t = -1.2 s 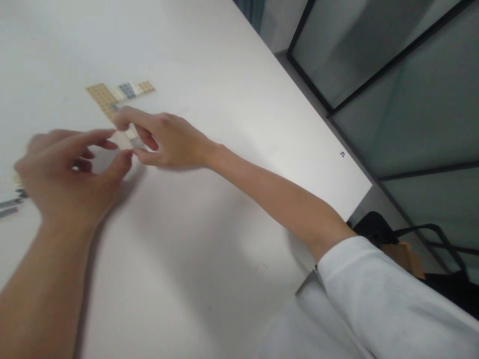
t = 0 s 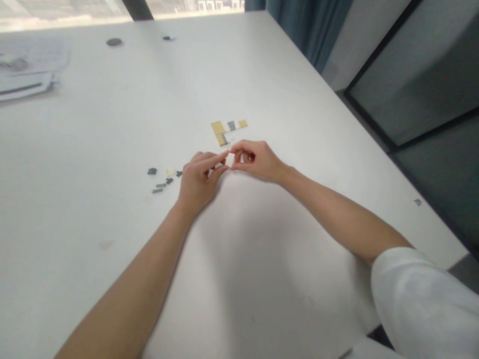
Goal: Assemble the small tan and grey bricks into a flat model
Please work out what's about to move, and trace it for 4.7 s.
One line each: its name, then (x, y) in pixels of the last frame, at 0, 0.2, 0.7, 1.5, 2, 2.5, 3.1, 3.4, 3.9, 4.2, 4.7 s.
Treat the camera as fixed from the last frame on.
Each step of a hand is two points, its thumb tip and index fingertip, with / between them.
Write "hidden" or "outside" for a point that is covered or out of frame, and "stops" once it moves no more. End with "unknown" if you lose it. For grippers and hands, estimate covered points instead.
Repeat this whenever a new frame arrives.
left hand: (227, 167)/(231, 156) (226, 167)/(231, 158) (224, 165)/(227, 159) (222, 165)/(221, 158) (221, 164)/(220, 159) (220, 164)/(222, 161) (224, 166)/(223, 160) (226, 169)/(223, 161) (223, 165)/(223, 165) (219, 163)/(220, 165) (230, 169)/(227, 158)
right hand: (232, 167)/(232, 156) (232, 165)/(235, 157) (233, 161)/(230, 158) (231, 162)/(231, 159) (230, 166)/(234, 162) (231, 167)/(236, 166) (231, 168)/(221, 159) (231, 167)/(223, 160) (231, 171)/(224, 162) (230, 171)/(226, 162) (229, 171)/(232, 160)

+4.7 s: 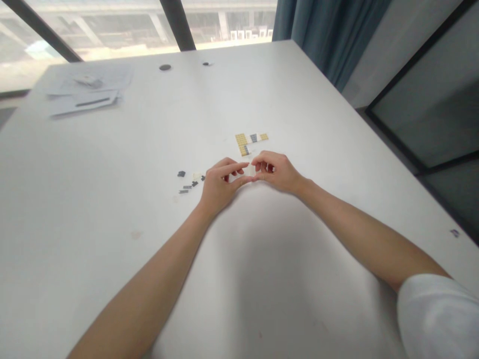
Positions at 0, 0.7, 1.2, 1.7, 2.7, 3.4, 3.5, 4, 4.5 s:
white rectangular brick plate: (250, 171) (251, 169) (251, 169) (249, 169) (244, 162) stops
left hand: (251, 177)/(249, 167) (249, 175)/(251, 164) (248, 175)/(249, 167) (242, 171)/(246, 165) (230, 160)/(237, 160) stops
right hand: (251, 179)/(254, 170) (254, 169)/(258, 170) (253, 171)/(253, 168) (253, 173)/(253, 173) (259, 166)/(258, 158) (258, 166)/(255, 161) stops

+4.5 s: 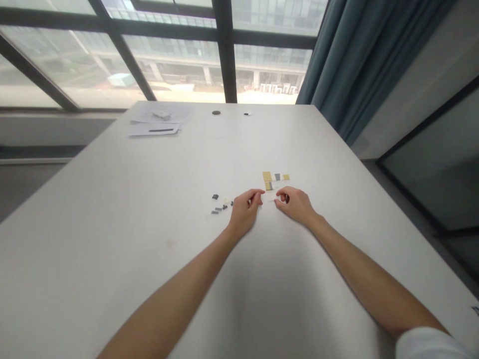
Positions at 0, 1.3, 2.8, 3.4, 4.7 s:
dark grey square brick: (215, 196) (213, 196) (275, 195) stops
left hand: (259, 194)/(264, 194) (211, 193)/(212, 186) (274, 198)/(275, 193) (274, 198)/(271, 193) (270, 196)/(270, 191)

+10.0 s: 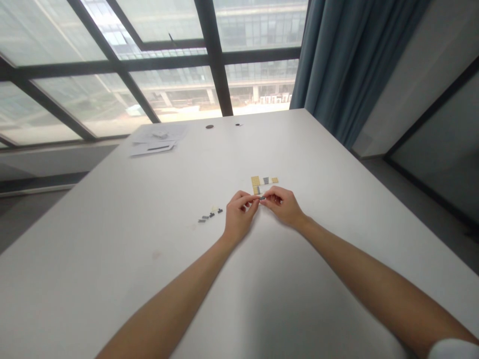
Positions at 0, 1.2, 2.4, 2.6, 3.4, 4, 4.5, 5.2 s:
dark grey square brick: (260, 198) (261, 197) (260, 197) (261, 197) (261, 198) (262, 200) (261, 198) (267, 187)
left hand: (258, 200)/(261, 199) (260, 200)/(260, 196) (259, 200)/(261, 202) (258, 200)/(260, 201) (259, 202)/(261, 196) (261, 203)/(263, 196) (260, 201)/(260, 195) (250, 194)/(256, 201)
right hand: (261, 201)/(264, 201) (262, 199)/(260, 197) (261, 202)/(259, 199) (262, 199)/(260, 199) (264, 198)/(264, 201) (266, 197)/(266, 203) (265, 200)/(262, 198) (270, 188)/(268, 189)

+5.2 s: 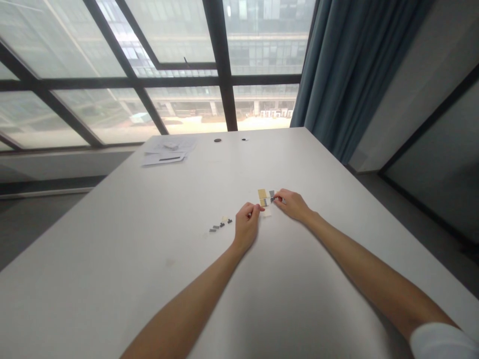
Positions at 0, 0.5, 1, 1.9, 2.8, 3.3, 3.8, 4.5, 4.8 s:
small cream brick: (224, 220) (224, 220) (224, 220) (221, 218) (269, 220) (276, 213) stops
left hand: (258, 206)/(264, 212) (259, 206)/(264, 214) (265, 211)/(268, 218) (221, 218)/(221, 215) (263, 222)/(266, 221) (274, 217)/(274, 211) (272, 215)/(276, 208) (272, 213)/(273, 211) (270, 213)/(272, 210)
right hand: (276, 200)/(274, 201) (276, 200)/(274, 201) (287, 193)/(285, 198) (277, 217)/(275, 223) (273, 221)/(270, 220) (280, 213)/(275, 208) stops

